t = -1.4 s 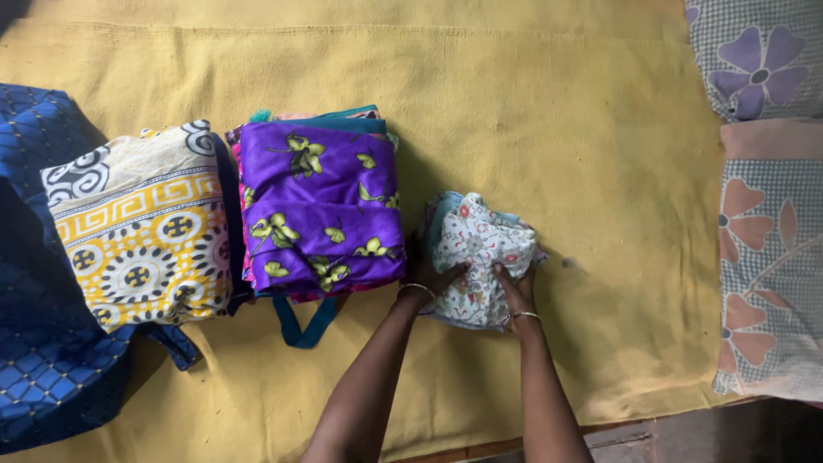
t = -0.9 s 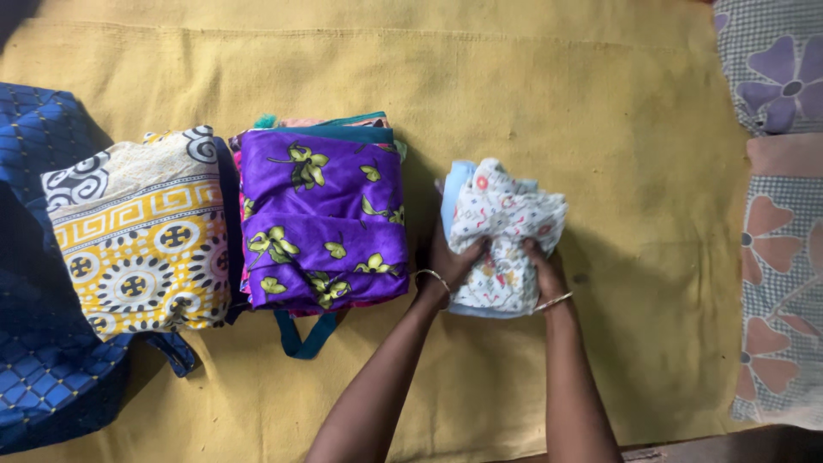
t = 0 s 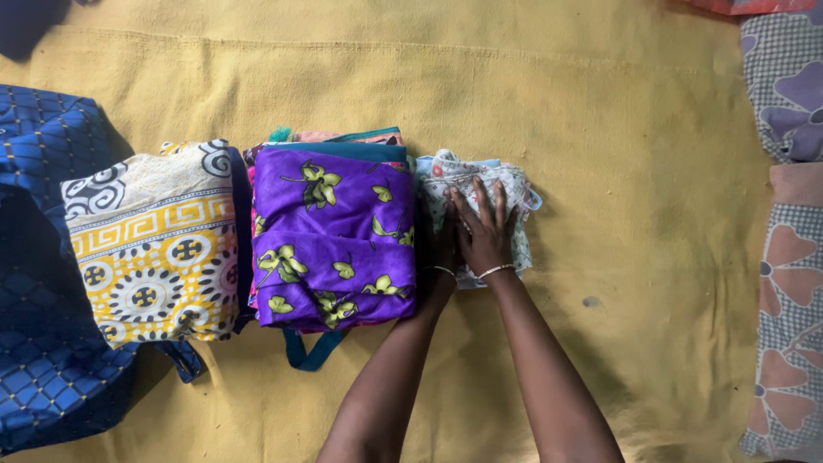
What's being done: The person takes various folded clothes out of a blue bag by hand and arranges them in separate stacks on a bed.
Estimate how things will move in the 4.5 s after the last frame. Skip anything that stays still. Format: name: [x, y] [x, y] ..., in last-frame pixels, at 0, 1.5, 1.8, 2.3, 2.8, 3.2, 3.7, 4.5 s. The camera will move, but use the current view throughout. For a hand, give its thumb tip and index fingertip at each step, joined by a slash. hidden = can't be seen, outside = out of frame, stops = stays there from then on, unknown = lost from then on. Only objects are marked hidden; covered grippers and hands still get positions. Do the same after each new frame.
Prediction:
small floral-print folded clothes bundle: [478, 216] [438, 219] stops
blue patterned bag: [54, 283] [54, 283] [54, 283] [54, 283] [75, 261] [7, 276] outside outside
left hand: [453, 214]/[424, 196] [197, 339]/[159, 303] [47, 325]/outside outside outside [24, 340]/outside [56, 333]/[64, 338] outside
right hand: [461, 226]/[453, 192] [291, 283]/[246, 253] [128, 321]/[46, 299] outside [27, 346]/[53, 340] [77, 352]/[92, 336] [59, 355]/[84, 330] outside

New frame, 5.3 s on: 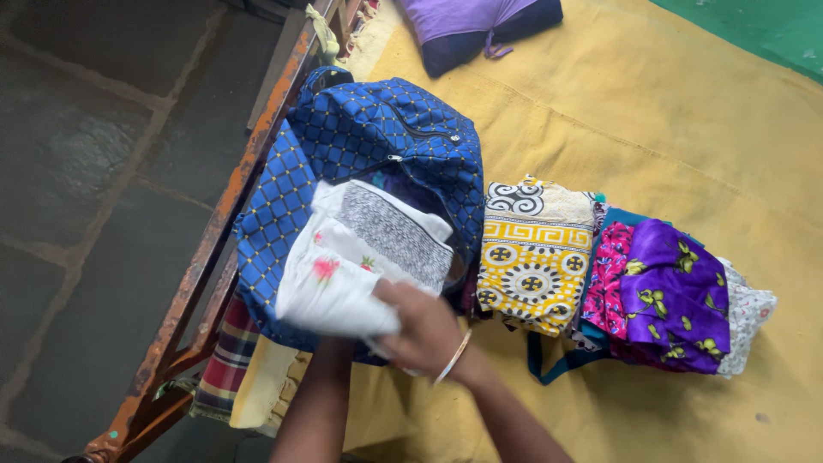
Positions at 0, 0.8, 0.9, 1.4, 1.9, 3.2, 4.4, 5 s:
white cloth with red roses: [364, 261] [408, 261] [421, 253] [465, 283] [531, 320] [789, 390] [716, 326] [710, 323]
left hand: [328, 252]/[368, 234] [352, 235]/[395, 237] [345, 227]/[396, 228] [421, 253]/[432, 245] [473, 278]/[476, 264] [726, 402]/[715, 333] [641, 370]/[666, 339] [441, 361]/[430, 323]
right hand: [381, 339]/[375, 300] [429, 240]/[432, 224] [439, 236]/[445, 221] [496, 254]/[477, 232] [556, 289]/[532, 262] [780, 373]/[780, 353] [682, 337]/[710, 305] [688, 334]/[713, 302]

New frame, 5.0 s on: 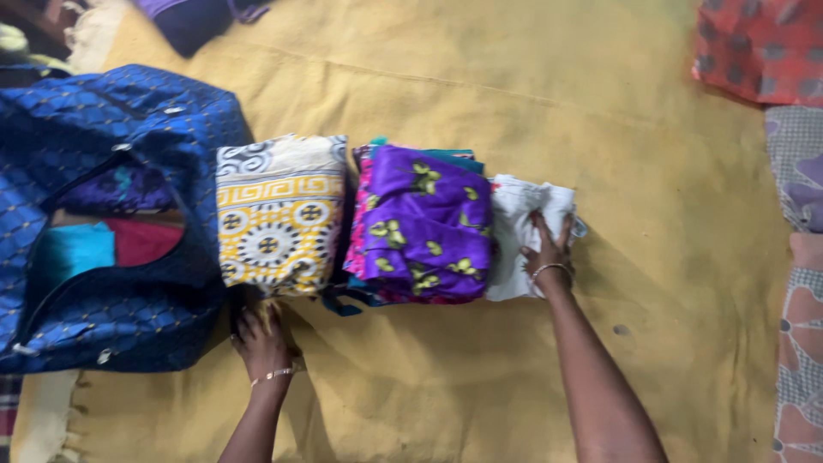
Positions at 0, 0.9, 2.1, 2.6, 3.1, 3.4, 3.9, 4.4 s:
white cloth with red roses: [530, 237] [423, 241] hidden hidden hidden hidden hidden hidden
turquoise folded cloth: [72, 255] [72, 255] [97, 261] [82, 269] [5, 234] [147, 227] [173, 230] [122, 223]
left hand: [298, 343]/[275, 307] [284, 316]/[271, 295] [158, 271]/[102, 252] [116, 268]/[90, 249] outside/[14, 211] [82, 244]/[116, 231] [155, 254]/[138, 258] [126, 229]/[121, 234]
right hand: [524, 254]/[538, 215] [140, 280]/[90, 255] [239, 265]/[214, 227] [237, 263]/[211, 229] [249, 264]/[238, 241] [238, 250]/[230, 224] [232, 248]/[231, 222] [221, 249]/[227, 224]

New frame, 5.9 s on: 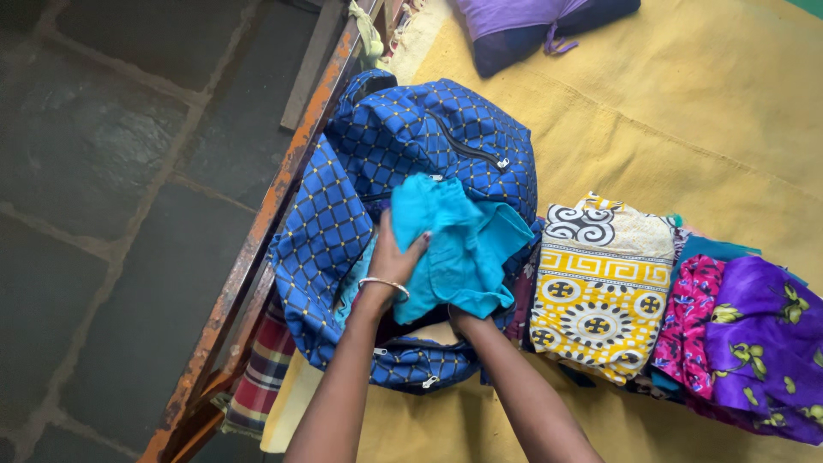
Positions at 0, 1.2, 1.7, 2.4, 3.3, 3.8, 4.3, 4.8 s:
turquoise folded cloth: [457, 250] [610, 114] [451, 195] [447, 207] [468, 198] [413, 318] [488, 332] [557, 405]
left hand: [433, 231]/[399, 196] [662, 48]/outside [394, 217]/[369, 199] [387, 246]/[347, 239] [381, 254]/[407, 244] [380, 284]/[415, 266] [427, 288]/[467, 268] [514, 337]/[558, 337]
right hand: [446, 263]/[452, 243] [444, 266]/[443, 253] [445, 267]/[444, 259] [452, 277]/[453, 267] [459, 295]/[450, 241] [452, 395]/[432, 345] [554, 330]/[547, 294] [674, 407]/[598, 350]

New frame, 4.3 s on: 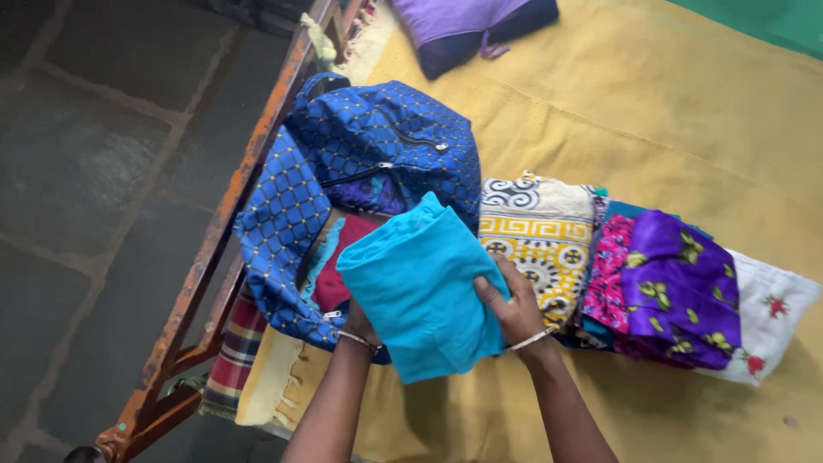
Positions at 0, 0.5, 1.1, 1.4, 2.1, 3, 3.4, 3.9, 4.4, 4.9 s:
turquoise folded cloth: [426, 291] [489, 349] [711, 384] [752, 380] [744, 316] [706, 308] [705, 308] [701, 306] [712, 308] [723, 290]
left hand: [374, 258]/[408, 242] [450, 295]/[489, 295] [689, 344]/[673, 324] [733, 370]/[705, 317] [705, 349]/[739, 324] [682, 326]/[695, 310] [682, 325]/[693, 310] [687, 323]/[691, 302] [695, 393]/[715, 379] [530, 405]/[548, 394]
right hand: [475, 281]/[472, 256] [571, 333]/[522, 302] [753, 397]/[761, 359] [787, 387]/[802, 358] [743, 330]/[771, 300] [714, 310]/[719, 277] [710, 309]/[715, 276] [705, 308]/[710, 276] [705, 303]/[706, 270] [723, 269]/[719, 248]

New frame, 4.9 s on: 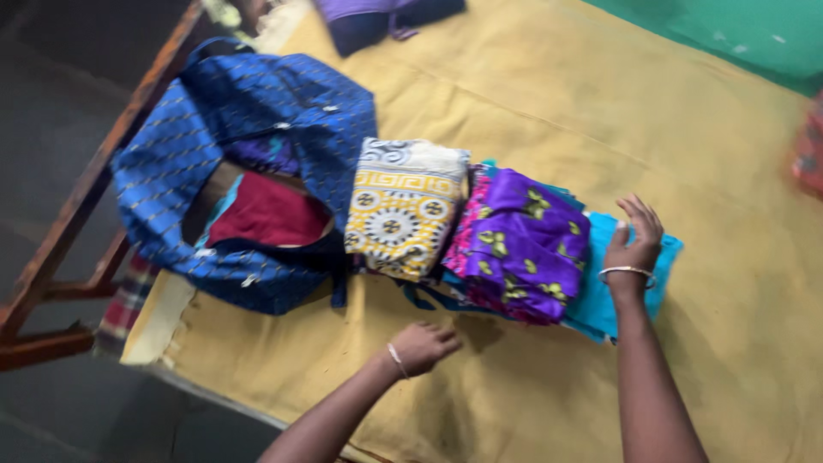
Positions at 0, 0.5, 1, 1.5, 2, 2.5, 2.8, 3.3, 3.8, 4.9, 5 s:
dark red folded cloth: [267, 213] [267, 213] [292, 218] [310, 222] [320, 224] [322, 225] [323, 227] [330, 228] [325, 227] [302, 216] [303, 217]
left hand: [438, 353]/[457, 345] [295, 277]/[271, 243] [295, 274]/[277, 263] [294, 272]/[296, 269] [307, 270]/[311, 274] [325, 273]/[328, 275] [324, 277]/[329, 277] [322, 272]/[325, 275] [316, 273]/[320, 275] [273, 240]/[230, 214] [272, 250]/[232, 221]
right hand: [621, 226]/[618, 205] [300, 257]/[284, 226] [313, 255]/[308, 243] [341, 248]/[334, 220] [342, 246]/[334, 222] [332, 258]/[330, 223] [333, 251]/[331, 224] [361, 253]/[365, 233] [351, 247]/[371, 201] [350, 241]/[363, 200] [351, 241]/[363, 202]

